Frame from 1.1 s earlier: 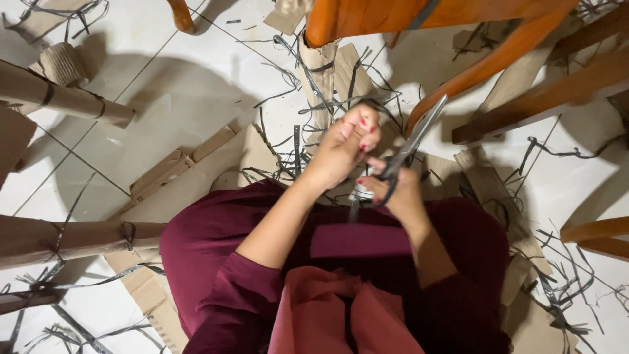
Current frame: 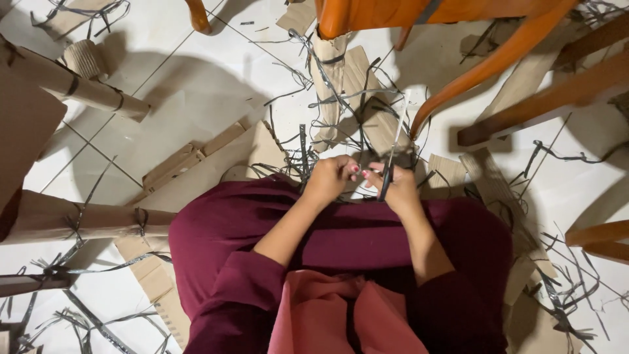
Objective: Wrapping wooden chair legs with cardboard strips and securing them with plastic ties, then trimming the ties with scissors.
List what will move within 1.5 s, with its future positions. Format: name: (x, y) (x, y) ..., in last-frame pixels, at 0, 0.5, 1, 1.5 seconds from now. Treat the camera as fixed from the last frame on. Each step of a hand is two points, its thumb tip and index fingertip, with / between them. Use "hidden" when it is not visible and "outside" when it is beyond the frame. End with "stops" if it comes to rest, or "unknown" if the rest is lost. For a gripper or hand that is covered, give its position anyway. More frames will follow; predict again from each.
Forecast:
black-handled scissors: (390, 160) (394, 157) (411, 158) (419, 154)
black plastic tie strip: (364, 143) (410, 144) (422, 111) (391, 106)
left hand: (355, 167)/(355, 172) (346, 193)/(347, 198) (383, 148)/(388, 158) (374, 177)/(376, 175)
right hand: (366, 174)/(370, 166) (372, 162)/(382, 167) (369, 181)/(372, 182) (382, 171)/(386, 163)

